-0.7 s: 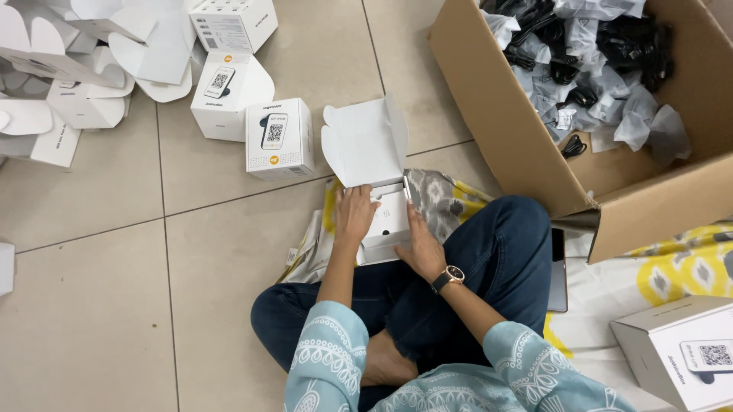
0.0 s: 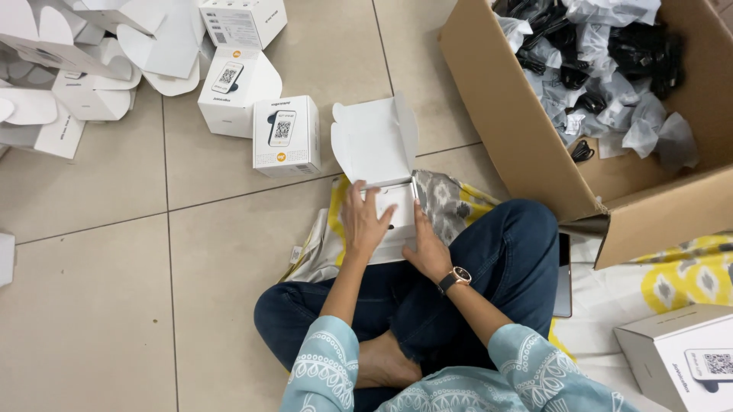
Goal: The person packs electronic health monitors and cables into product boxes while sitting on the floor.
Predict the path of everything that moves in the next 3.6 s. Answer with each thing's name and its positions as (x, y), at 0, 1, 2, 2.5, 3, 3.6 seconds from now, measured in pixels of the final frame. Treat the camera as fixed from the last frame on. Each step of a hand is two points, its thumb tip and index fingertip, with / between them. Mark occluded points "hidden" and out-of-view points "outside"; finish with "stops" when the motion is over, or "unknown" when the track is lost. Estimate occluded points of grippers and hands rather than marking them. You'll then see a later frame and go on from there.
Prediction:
white product box with QR code lid: (384, 208) (390, 225) (384, 227) (391, 227) (392, 223) (383, 212)
left hand: (396, 208)/(376, 190) (379, 253)/(374, 241) (385, 248)/(353, 222) (391, 253)/(375, 242) (406, 267)/(380, 242) (391, 258)/(359, 236)
right hand: (404, 251)/(422, 199) (417, 240)/(415, 229) (398, 247)/(418, 205) (396, 246)/(420, 232) (399, 246)/(423, 227) (404, 248)/(422, 222)

